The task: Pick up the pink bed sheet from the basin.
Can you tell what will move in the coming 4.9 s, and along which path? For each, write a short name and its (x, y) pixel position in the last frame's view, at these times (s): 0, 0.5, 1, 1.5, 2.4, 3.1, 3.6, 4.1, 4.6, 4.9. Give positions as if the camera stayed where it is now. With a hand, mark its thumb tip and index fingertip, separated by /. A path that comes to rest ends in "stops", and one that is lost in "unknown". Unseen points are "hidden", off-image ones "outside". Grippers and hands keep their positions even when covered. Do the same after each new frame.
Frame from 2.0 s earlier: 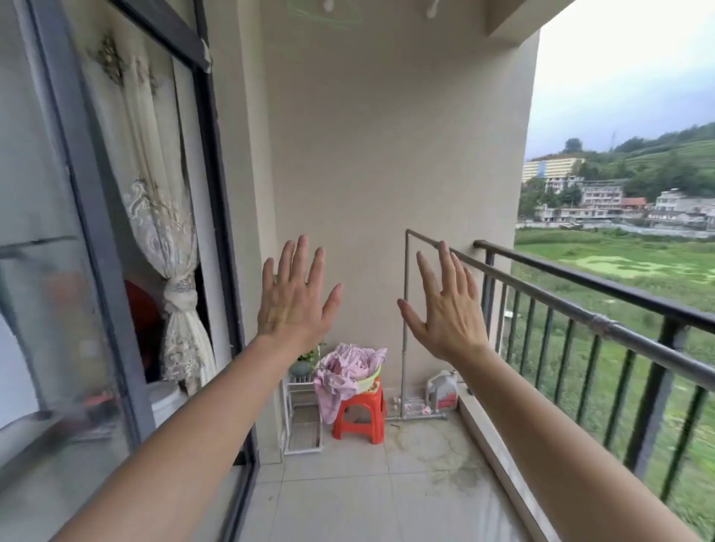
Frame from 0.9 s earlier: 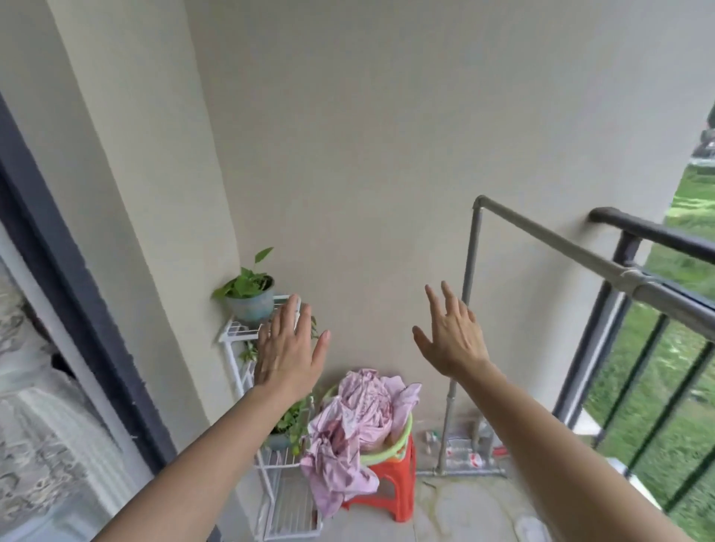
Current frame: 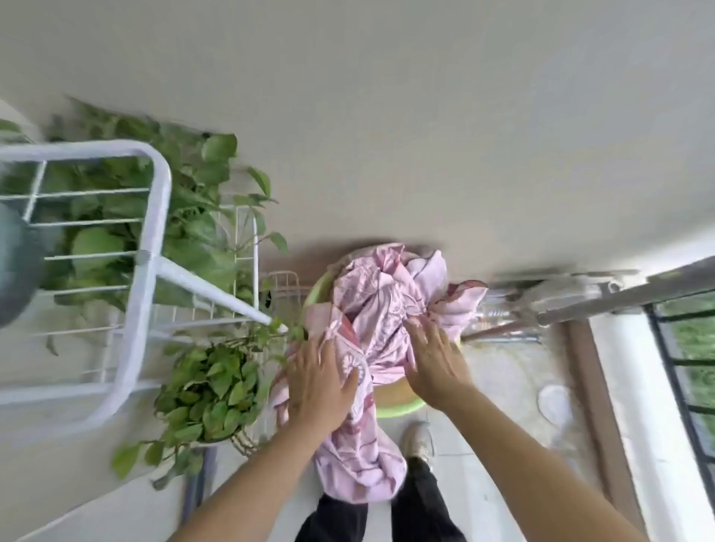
pink patterned bed sheet: (374, 341) (372, 345) (388, 328) (391, 325) hidden outside (680, 279) (486, 391) (408, 356) (389, 337)
left hand: (361, 364)/(332, 336) (340, 385)/(334, 372) (416, 386)/(365, 326) (393, 247)/(412, 167) unknown
right hand: (408, 360)/(407, 314) (412, 349)/(394, 315) (415, 347)/(400, 317) (415, 357)/(512, 211) unknown

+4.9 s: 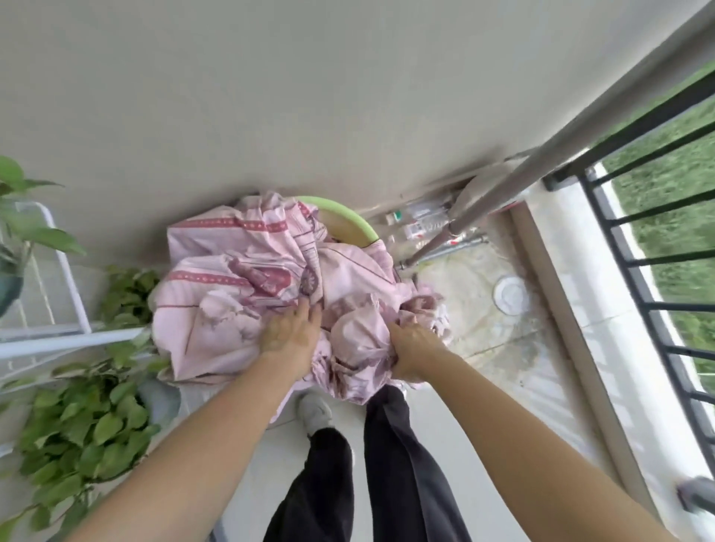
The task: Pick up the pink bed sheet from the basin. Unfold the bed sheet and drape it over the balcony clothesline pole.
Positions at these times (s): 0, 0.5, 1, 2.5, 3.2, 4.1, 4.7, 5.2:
pink patterned bed sheet: (302, 296) (299, 294) (305, 338) hidden hidden hidden hidden hidden
left hand: (294, 353)/(314, 299) (318, 347)/(319, 331) (274, 356)/(297, 277) unknown
right hand: (392, 365)/(388, 325) (392, 345)/(378, 287) (411, 340)/(401, 296) unknown

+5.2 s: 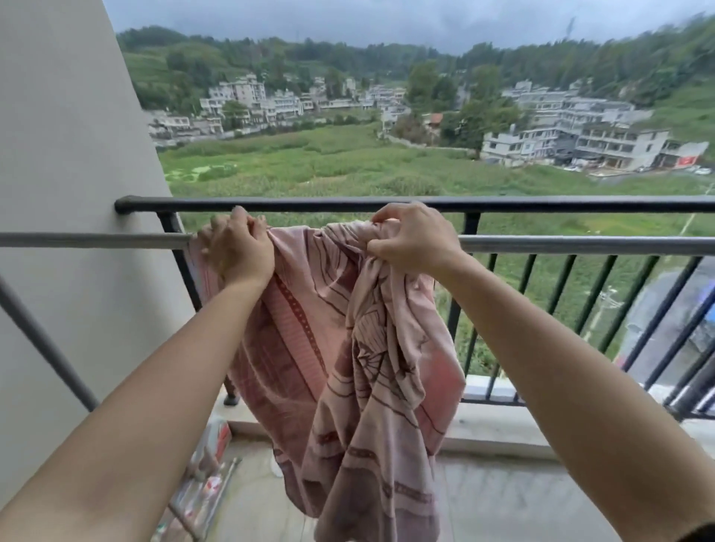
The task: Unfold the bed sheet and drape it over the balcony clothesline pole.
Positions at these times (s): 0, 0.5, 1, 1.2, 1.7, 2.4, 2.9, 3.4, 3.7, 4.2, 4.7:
pink patterned bed sheet: (341, 358) (383, 366) (379, 377) (368, 380) (385, 400) (346, 364) (281, 344) (179, 331) (166, 323) (173, 325) (200, 333)
left hand: (255, 214)/(246, 226) (186, 219)/(182, 232) (197, 274)/(197, 307) (215, 338)/(205, 374) (204, 372)/(199, 390) (134, 227)/(142, 237) (94, 226)/(104, 231) outside outside outside outside
right hand: (371, 246)/(369, 223) (481, 237)/(483, 211) (339, 275)/(327, 231) (364, 285)/(332, 252) (352, 342)/(335, 338) (253, 221)/(252, 187) (180, 214)/(164, 218) (44, 225)/(54, 234) (24, 194)/(42, 210) outside/(32, 239) (26, 240)/(84, 240)

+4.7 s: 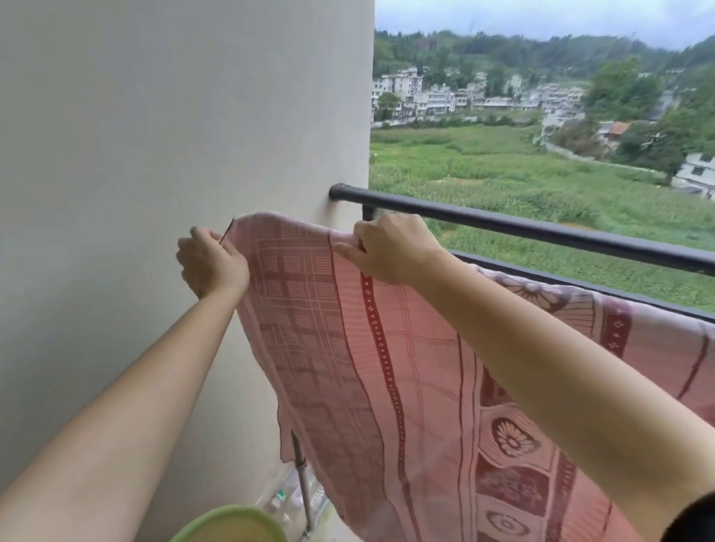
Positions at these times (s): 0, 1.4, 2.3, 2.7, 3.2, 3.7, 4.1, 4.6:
pink patterned bed sheet: (469, 397) outside outside outside hidden hidden hidden hidden
left hand: (222, 240)/(214, 242) outside unknown
right hand: (333, 241)/(370, 247) outside unknown

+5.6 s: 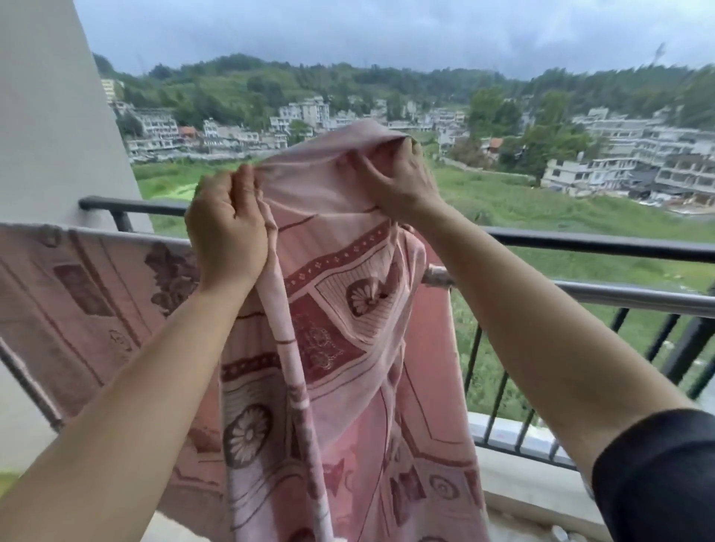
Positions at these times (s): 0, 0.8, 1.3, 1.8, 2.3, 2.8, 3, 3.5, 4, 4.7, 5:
pink patterned bed sheet: (290, 358) (212, 360) (212, 354) (205, 350) (231, 353) (245, 328) (245, 332) (231, 328) (293, 301) (450, 384) (586, 439)
left hand: (240, 161)/(252, 198) (340, 290)/(333, 306) (347, 292)/(328, 309) (359, 301)/(318, 311) (256, 196)/(259, 209) (269, 147)/(274, 178) (248, 184)/(241, 190) (258, 196)/(267, 212) (294, 118)/(299, 139) (685, 311)/(640, 314) outside
right hand: (351, 151)/(387, 150) (358, 244)/(383, 285) (345, 233)/(360, 278) (331, 240)/(356, 256) (338, 214)/(344, 250) (349, 191)/(333, 198) (338, 212)/(325, 210) (309, 194)/(302, 169) (407, 98)/(399, 108) (605, 243)/(616, 242) outside

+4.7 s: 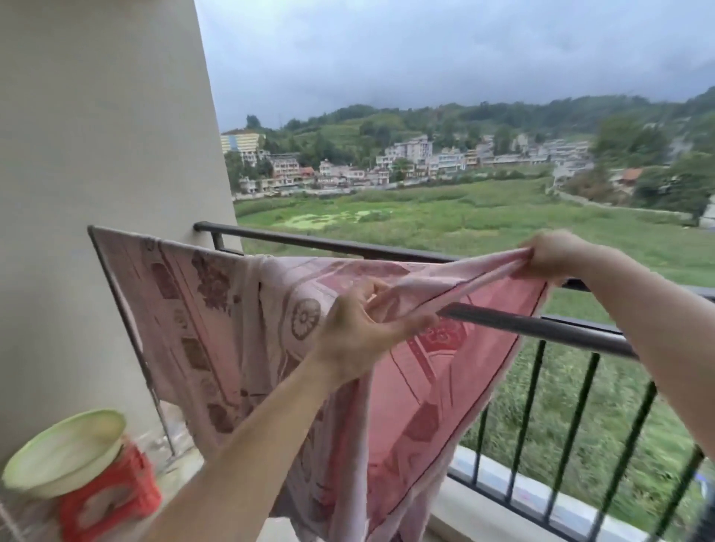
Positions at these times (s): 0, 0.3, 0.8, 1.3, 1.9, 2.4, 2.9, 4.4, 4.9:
pink patterned bed sheet: (296, 358) (338, 399) outside outside outside outside outside (312, 393) (312, 393)
left hand: (431, 315)/(402, 314) (574, 424)/(572, 408) outside unknown
right hand: (514, 274)/(528, 273) outside outside outside outside outside outside (267, 317)/(275, 278) (167, 288)/(165, 258)

